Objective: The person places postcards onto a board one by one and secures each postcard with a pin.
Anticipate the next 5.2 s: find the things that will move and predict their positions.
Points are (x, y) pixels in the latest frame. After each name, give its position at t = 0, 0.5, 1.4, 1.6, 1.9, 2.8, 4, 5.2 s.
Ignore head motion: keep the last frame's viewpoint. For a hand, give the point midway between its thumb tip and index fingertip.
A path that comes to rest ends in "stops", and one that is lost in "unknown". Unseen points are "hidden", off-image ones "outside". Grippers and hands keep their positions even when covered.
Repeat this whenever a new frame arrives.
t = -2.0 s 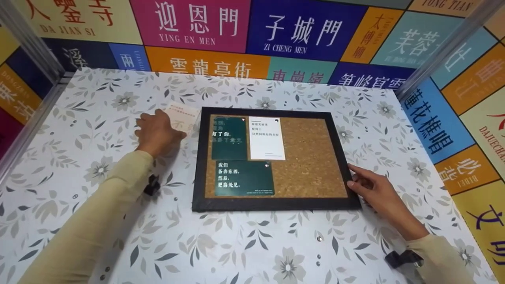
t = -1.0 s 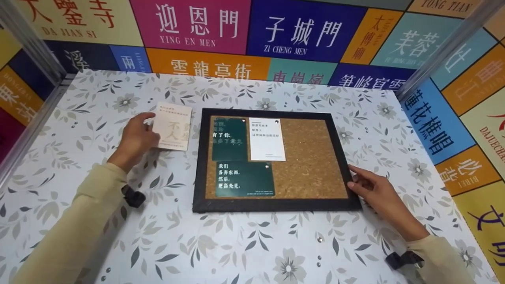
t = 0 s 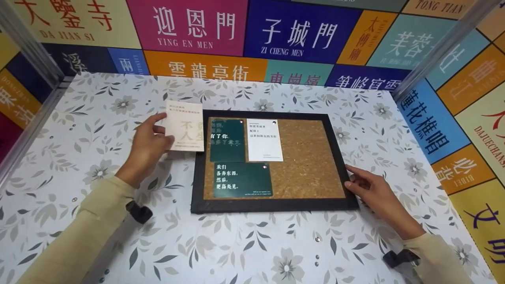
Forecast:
cream postcard with gold characters: (185, 127) (199, 130) (228, 135) (235, 136) (247, 138) (275, 153) (296, 159) (303, 167)
left hand: (174, 123) (190, 126) (218, 130) (225, 131) (238, 133) (266, 146) (288, 150) (294, 170)

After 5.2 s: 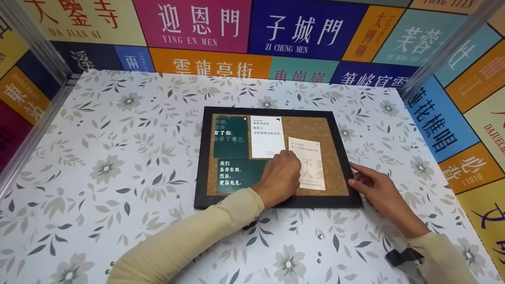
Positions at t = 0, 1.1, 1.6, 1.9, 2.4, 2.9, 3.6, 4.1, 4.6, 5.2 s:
right hand: (354, 168) (354, 168) (354, 168) (354, 168) (355, 175) (344, 197) (336, 211) (327, 229) (325, 240) (327, 232)

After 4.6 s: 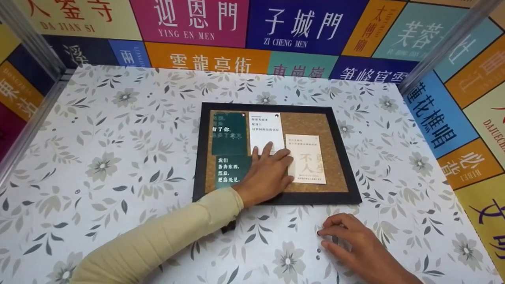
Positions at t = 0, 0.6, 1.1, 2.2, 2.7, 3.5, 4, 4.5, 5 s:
silver thumbtack: (319, 233) (320, 235) (322, 238) (325, 229) (328, 226) (325, 217) (326, 219) (330, 208) (338, 191)
right hand: (325, 236) (326, 229) (327, 239) (331, 228) (332, 225) (330, 216) (329, 219) (335, 209) (342, 189)

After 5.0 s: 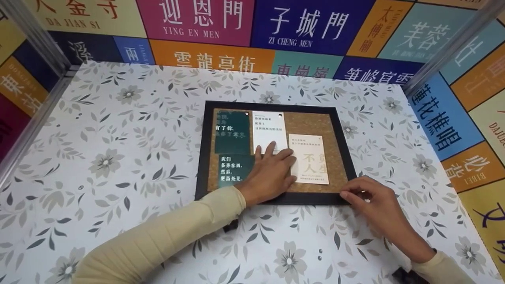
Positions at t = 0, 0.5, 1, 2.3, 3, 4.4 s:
silver thumbtack: (341, 192) (339, 181) (336, 172) (328, 151) (324, 143) (318, 139)
right hand: (345, 190) (343, 179) (340, 170) (332, 148) (329, 141) (324, 135)

